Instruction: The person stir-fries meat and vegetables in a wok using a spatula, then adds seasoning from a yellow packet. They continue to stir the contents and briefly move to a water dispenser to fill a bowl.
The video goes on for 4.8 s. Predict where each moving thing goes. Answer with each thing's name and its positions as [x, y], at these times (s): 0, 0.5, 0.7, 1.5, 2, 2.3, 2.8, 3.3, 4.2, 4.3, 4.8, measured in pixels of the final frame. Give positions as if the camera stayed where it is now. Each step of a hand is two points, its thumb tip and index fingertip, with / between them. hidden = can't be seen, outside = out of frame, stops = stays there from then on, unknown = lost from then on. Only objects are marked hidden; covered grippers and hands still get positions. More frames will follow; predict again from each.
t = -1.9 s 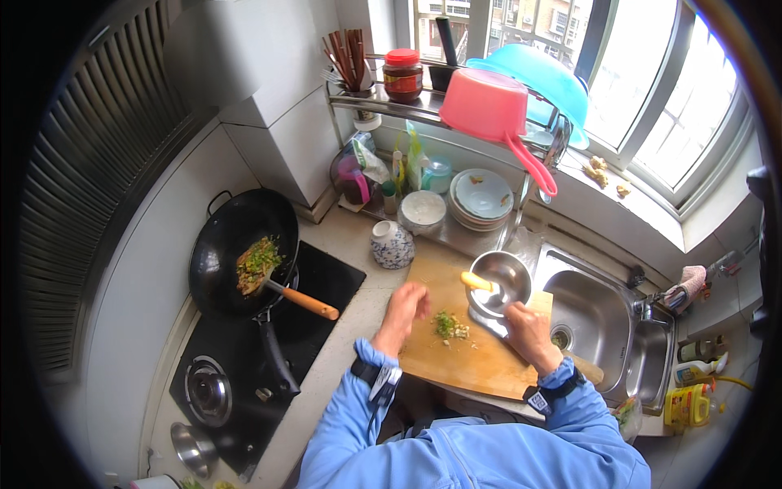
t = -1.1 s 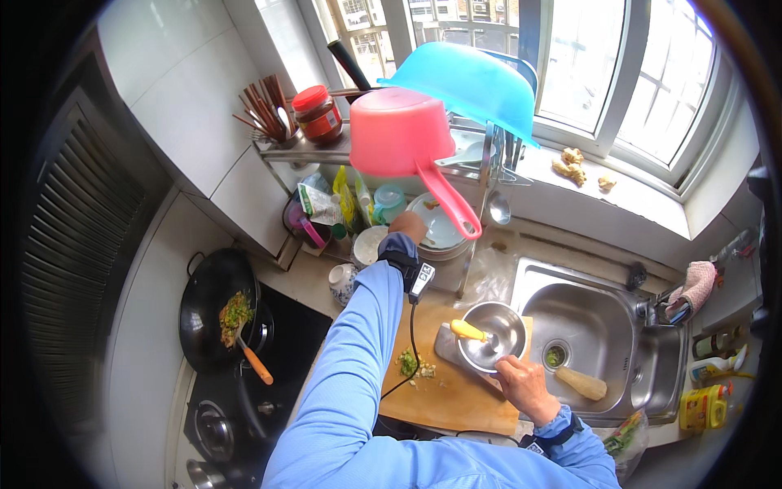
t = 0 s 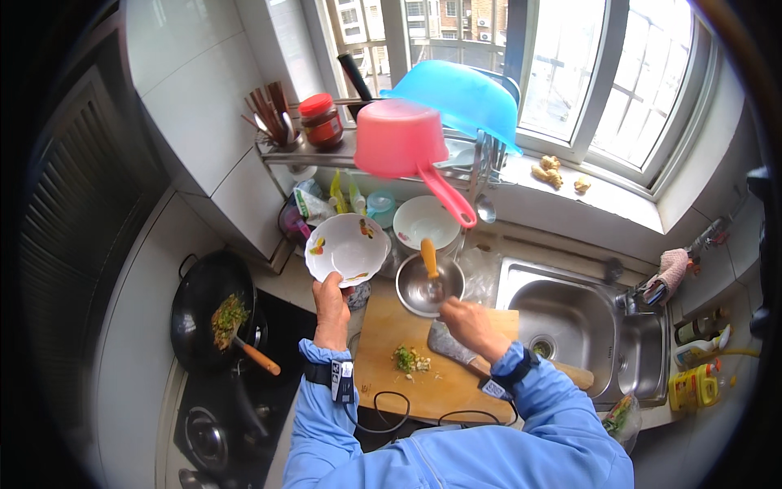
white bowl with fruit pattern: [347, 249] [329, 329] [325, 355] [316, 415] outside outside outside outside [608, 305] [609, 301] [598, 305]
small stainless steel bowl: [430, 284] [414, 219] [423, 220] [419, 229] hidden hidden hidden [426, 202] stops
spoon with yellow handle: [430, 264] [419, 205] [431, 208] [432, 207] hidden hidden hidden [436, 188] stops
left hand: [338, 275]/[335, 259] [311, 346]/[315, 327] [309, 367]/[312, 352] [309, 407]/[319, 396] outside outside outside [348, 481]/[363, 461] [589, 301]/[592, 306] [591, 298]/[594, 303] [581, 304]/[581, 302]
right hand: [445, 316]/[448, 316] [420, 243]/[421, 244] [424, 240]/[429, 240] [429, 224]/[418, 211] [322, 423]/[311, 414] outside outside [568, 423]/[560, 418] [646, 292]/[644, 289] [645, 292]/[644, 288] [641, 299]/[640, 300]

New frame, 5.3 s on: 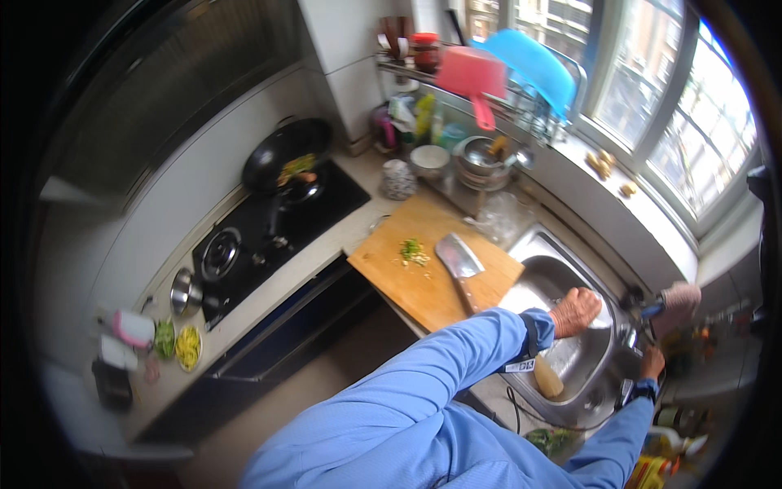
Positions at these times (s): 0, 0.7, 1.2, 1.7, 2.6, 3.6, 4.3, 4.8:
white bowl with fruit pattern: [599, 311] [346, 313] [193, 421] outside outside outside outside outside
left hand: [587, 314]/[596, 299] [322, 317]/[337, 313] [195, 435]/[197, 427] outside outside outside stops
right hand: [648, 352]/[647, 354] [554, 317]/[550, 318] [311, 350]/[316, 352] [210, 406]/[212, 406] [178, 442]/[178, 441] outside outside outside

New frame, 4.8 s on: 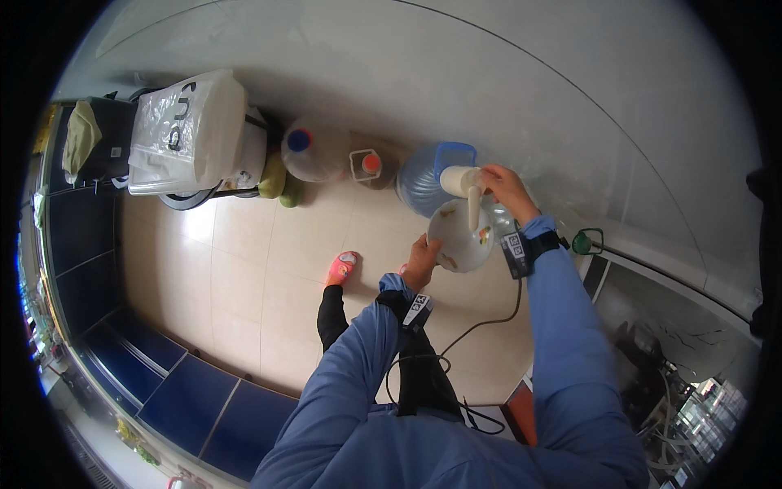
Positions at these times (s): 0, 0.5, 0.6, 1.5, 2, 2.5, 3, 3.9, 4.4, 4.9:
white bowl with fruit pattern: [461, 236] [461, 236] [459, 235] [449, 240] [452, 240] [454, 242] [456, 245] [458, 252] [419, 269] [212, 311]
left hand: [441, 238]/[444, 233] [442, 241]/[445, 235] [441, 241]/[444, 236] [432, 247]/[432, 240] [435, 247]/[435, 241] [436, 249]/[439, 242] [438, 251]/[440, 244] [438, 261]/[442, 251] [397, 281]/[402, 272] [210, 334]/[216, 320]
right hand: [481, 177]/[483, 174] [507, 201]/[501, 196] [507, 203]/[500, 198] [507, 210]/[497, 207] [505, 204]/[497, 201] [488, 191]/[487, 183] [475, 190]/[480, 178] [479, 192]/[480, 186] [522, 249]/[518, 254] [433, 251]/[428, 254]

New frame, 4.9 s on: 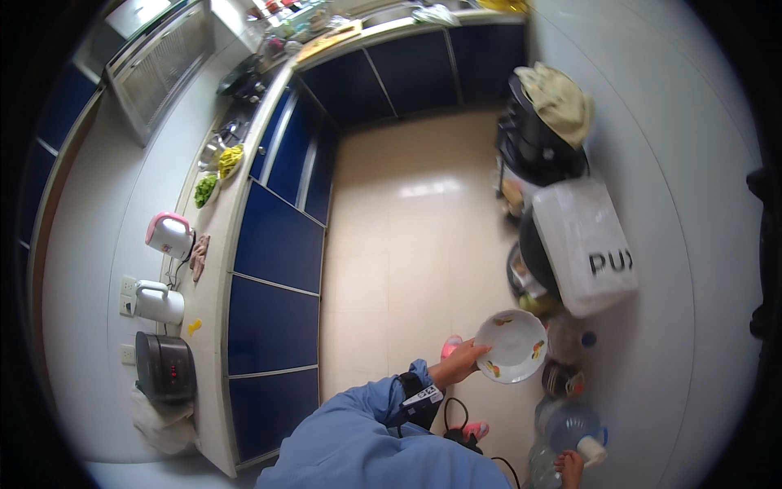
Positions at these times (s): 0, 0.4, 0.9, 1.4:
white bowl with fruit pattern: [511, 346] [404, 215] [302, 149] [260, 124]
left hand: [490, 348]/[495, 344] [382, 228]/[390, 225] [289, 162]/[292, 161] [249, 134]/[254, 135]
right hand: [567, 456]/[562, 454] [586, 342]/[579, 342] [517, 152]/[512, 156] [399, 75]/[398, 79]

